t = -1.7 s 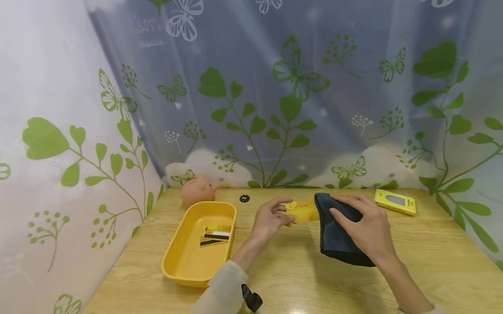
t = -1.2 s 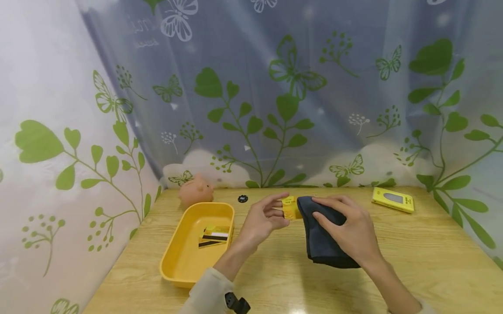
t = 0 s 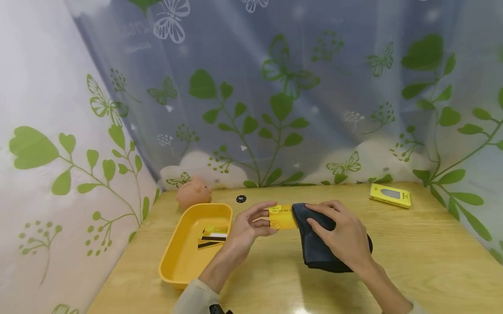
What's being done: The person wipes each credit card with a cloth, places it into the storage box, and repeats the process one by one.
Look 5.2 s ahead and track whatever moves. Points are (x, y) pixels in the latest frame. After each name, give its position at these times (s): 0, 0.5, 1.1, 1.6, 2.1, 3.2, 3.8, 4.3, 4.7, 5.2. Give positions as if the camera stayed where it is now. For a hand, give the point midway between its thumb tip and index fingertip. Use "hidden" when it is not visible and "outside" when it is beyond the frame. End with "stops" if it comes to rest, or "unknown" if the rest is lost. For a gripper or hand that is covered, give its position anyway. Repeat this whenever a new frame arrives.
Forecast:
dark blue cloth: (322, 240) (336, 235) (304, 244) (314, 242) (346, 240) (318, 242) (337, 232) (336, 230) (333, 228) (332, 227)
yellow credit card: (284, 217) (290, 216) (291, 207) (279, 219) (293, 218) (286, 218) (289, 210) (284, 206) (283, 202) (284, 194)
left hand: (275, 213) (277, 213) (283, 213) (279, 214) (278, 215) (288, 212) (276, 206) (272, 205) (272, 200) (274, 198)
right hand: (304, 211) (318, 205) (284, 216) (294, 213) (323, 211) (297, 213) (317, 201) (319, 198) stops

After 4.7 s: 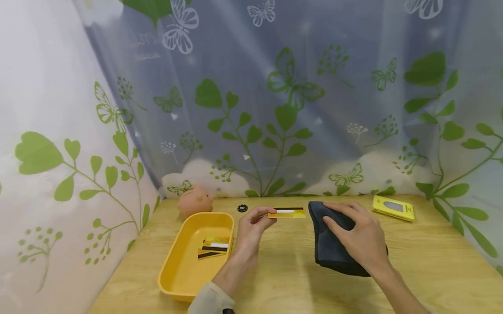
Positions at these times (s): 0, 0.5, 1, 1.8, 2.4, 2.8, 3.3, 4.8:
dark blue cloth: (337, 241) (336, 240) (316, 243) (303, 244) (325, 242) (337, 241) (308, 250) (348, 246)
yellow credit card: (286, 213) (287, 205) (287, 205) (285, 213) (284, 218) (283, 218) (287, 214) (281, 223)
left hand: (274, 211) (277, 209) (277, 208) (276, 213) (272, 214) (269, 215) (277, 217) (267, 218)
right hand: (321, 208) (321, 208) (298, 211) (285, 215) (306, 212) (317, 211) (289, 221) (328, 215)

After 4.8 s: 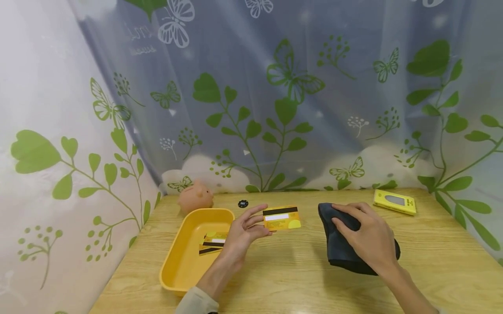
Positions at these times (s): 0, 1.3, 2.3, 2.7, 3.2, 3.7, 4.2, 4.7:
dark blue cloth: (349, 241) (311, 248) (354, 246) (366, 248) (371, 246) (372, 243) stops
yellow credit card: (281, 218) (278, 222) (257, 214) (223, 214) (214, 225) (217, 234) stops
left hand: (267, 214) (276, 216) (244, 210) (212, 212) (203, 220) (208, 228) (207, 225) (208, 219)
right hand: (328, 210) (291, 218) (334, 216) (345, 215) (349, 212) (351, 210) stops

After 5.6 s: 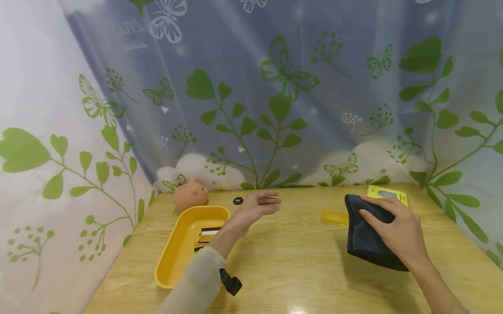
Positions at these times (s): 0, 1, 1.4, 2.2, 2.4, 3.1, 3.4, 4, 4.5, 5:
dark blue cloth: (373, 234) (382, 237) (389, 238) (390, 238) (389, 239) (359, 236) (339, 237) (306, 241) (302, 242) (317, 240)
yellow credit card: (336, 218) (336, 218) (336, 218) (335, 222) (335, 221) (317, 205) (302, 210) (286, 205) (287, 207) (273, 219)
left hand: (278, 197) (319, 203) (325, 210) (327, 220) (327, 218) (306, 199) (294, 205) (276, 210) (274, 214) (261, 215)
right hand: (356, 202) (365, 203) (372, 204) (372, 205) (371, 205) (343, 204) (323, 206) (288, 213) (284, 215) (299, 211)

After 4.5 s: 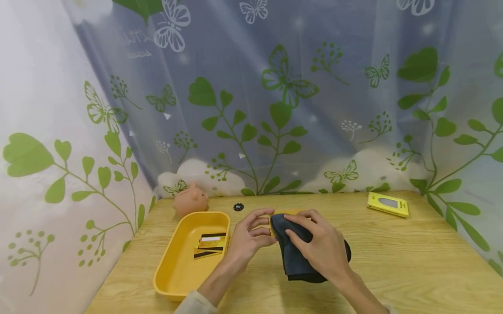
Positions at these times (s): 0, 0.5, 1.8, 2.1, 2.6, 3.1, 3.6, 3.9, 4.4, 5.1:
dark blue cloth: (302, 249) (317, 247) (296, 252) (301, 248) (316, 243) (338, 241) (320, 248) (304, 251) (313, 243) (331, 229)
yellow credit card: (285, 214) (274, 224) (288, 212) (289, 210) (281, 220) (281, 218) (280, 222) (292, 214) (277, 218) (280, 210)
left hand: (274, 220) (261, 222) (276, 214) (277, 216) (273, 216) (266, 216) (271, 218) (278, 218) (272, 213) (265, 206)
right hand: (284, 221) (299, 218) (279, 222) (284, 218) (301, 214) (322, 209) (303, 217) (287, 222) (296, 212) (319, 198)

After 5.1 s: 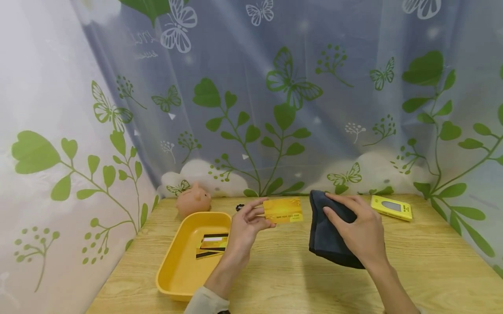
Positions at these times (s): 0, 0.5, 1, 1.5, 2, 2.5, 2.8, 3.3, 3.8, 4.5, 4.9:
dark blue cloth: (334, 231) (333, 230) (335, 230) (337, 228) (334, 229) (315, 240) (307, 246) (311, 244) (325, 237) (321, 240) (314, 244)
yellow credit card: (283, 211) (283, 211) (287, 214) (285, 206) (285, 207) (286, 215) (298, 209) (303, 209) (289, 212) (287, 214) (290, 210)
left hand: (268, 207) (270, 209) (275, 212) (272, 208) (273, 207) (282, 212) (285, 215) (286, 215) (278, 211) (279, 212) (286, 214)
right hand: (322, 200) (322, 198) (325, 197) (328, 195) (324, 197) (303, 209) (293, 216) (297, 215) (309, 208) (305, 211) (296, 217)

